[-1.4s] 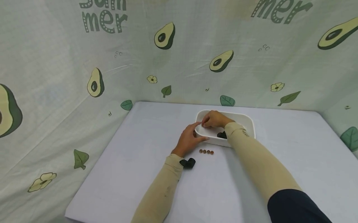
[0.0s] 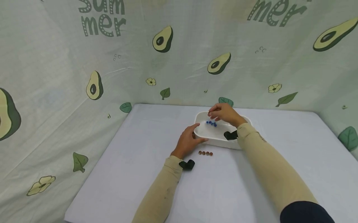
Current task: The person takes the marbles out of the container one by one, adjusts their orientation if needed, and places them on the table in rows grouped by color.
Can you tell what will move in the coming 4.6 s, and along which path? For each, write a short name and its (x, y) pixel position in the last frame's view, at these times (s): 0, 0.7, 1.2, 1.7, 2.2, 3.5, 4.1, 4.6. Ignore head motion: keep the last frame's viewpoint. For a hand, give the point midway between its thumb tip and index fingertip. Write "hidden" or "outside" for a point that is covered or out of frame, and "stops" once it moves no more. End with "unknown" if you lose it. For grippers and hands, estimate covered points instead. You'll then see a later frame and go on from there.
amber glass marble: (209, 115) (211, 114) (215, 116) (218, 118) (220, 122) (226, 137) (220, 145) (218, 149)
right hand: (211, 114) (214, 111) (218, 115) (220, 117) (222, 120) (230, 139) (224, 147) (222, 150)

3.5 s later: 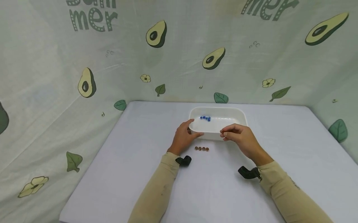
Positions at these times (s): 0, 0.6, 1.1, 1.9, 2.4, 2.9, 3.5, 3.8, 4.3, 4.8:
amber glass marble: (222, 133) (216, 141) (214, 144) (213, 147) stops
right hand: (225, 134) (220, 142) (218, 145) (216, 148) (213, 149) stops

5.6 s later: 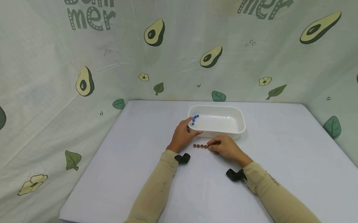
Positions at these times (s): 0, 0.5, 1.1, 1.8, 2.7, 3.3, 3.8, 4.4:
right hand: (210, 148) (212, 146) (216, 141) (219, 138) (223, 111) (219, 109) (217, 113) (217, 120)

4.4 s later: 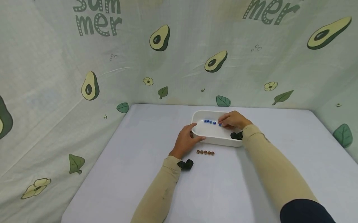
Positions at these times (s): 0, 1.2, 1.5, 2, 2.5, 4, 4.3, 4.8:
blue glass marble: (220, 125) (218, 124) (221, 119) (226, 112) (229, 112) (249, 115) (253, 123) (251, 136)
right hand: (222, 124) (221, 123) (220, 118) (221, 114) (224, 114) (231, 122) (232, 127) (229, 137)

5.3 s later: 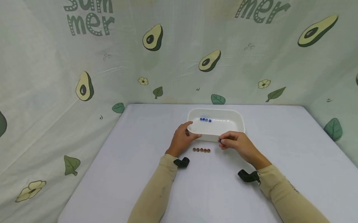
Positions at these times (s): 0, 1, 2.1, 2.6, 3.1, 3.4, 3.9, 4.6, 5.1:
blue glass marble: (220, 141) (217, 146) (196, 156) stops
right hand: (222, 142) (220, 149) (197, 159) (196, 160) (195, 161) (195, 160) (196, 160) (198, 160) (196, 157)

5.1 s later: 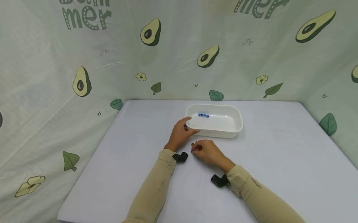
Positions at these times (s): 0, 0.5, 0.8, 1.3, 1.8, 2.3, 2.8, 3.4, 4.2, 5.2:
right hand: (194, 153) (196, 153) (198, 150) (204, 138) (219, 113) (219, 108) (214, 111) (211, 117) stops

